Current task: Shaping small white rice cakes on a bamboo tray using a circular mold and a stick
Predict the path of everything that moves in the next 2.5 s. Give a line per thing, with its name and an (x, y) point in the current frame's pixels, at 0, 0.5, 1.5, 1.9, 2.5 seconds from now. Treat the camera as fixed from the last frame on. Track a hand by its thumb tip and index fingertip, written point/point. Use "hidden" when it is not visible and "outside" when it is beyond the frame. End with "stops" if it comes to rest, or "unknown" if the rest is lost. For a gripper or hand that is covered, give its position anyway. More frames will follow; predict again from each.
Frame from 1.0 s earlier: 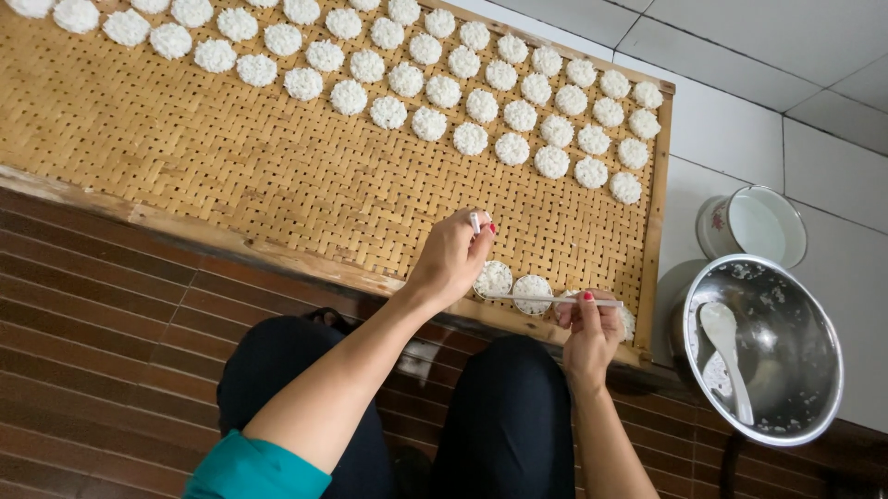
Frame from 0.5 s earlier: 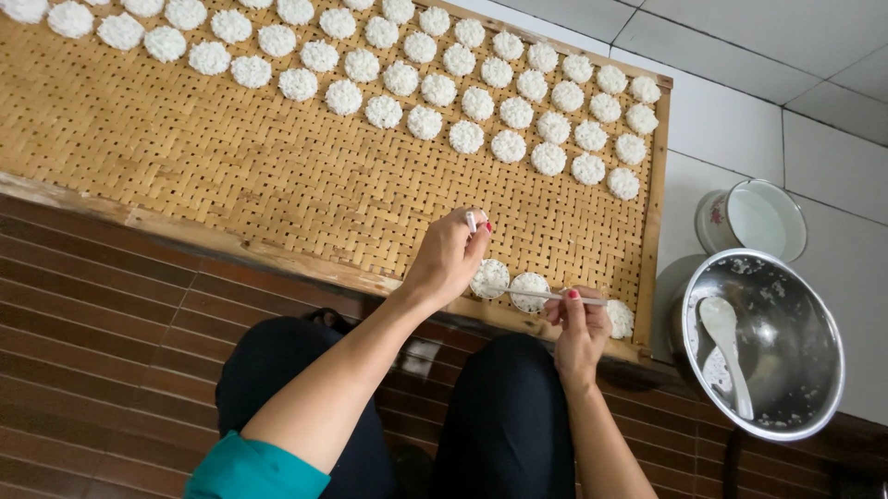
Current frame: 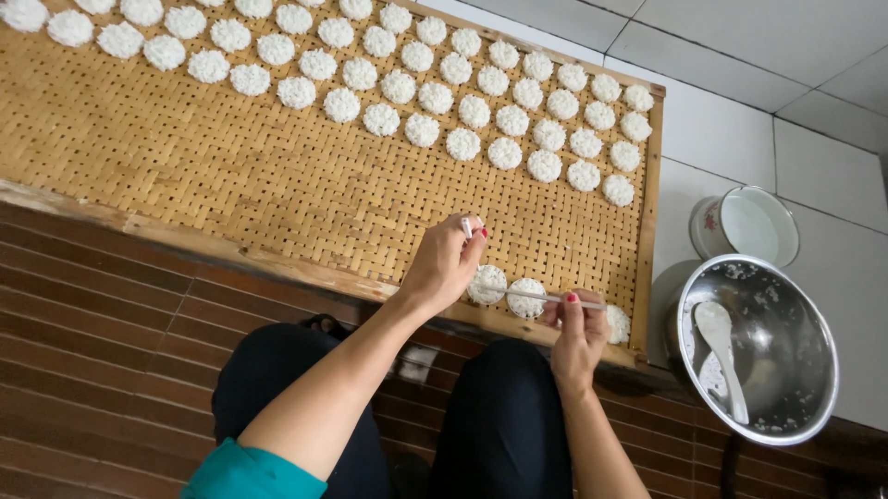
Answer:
white stick: (542, 297) (550, 301) (562, 305) (553, 305) (567, 306)
right hand: (576, 293)/(566, 295) (582, 296)/(573, 297) (600, 300)/(590, 301) (594, 301)/(583, 302) (597, 307)/(595, 304)

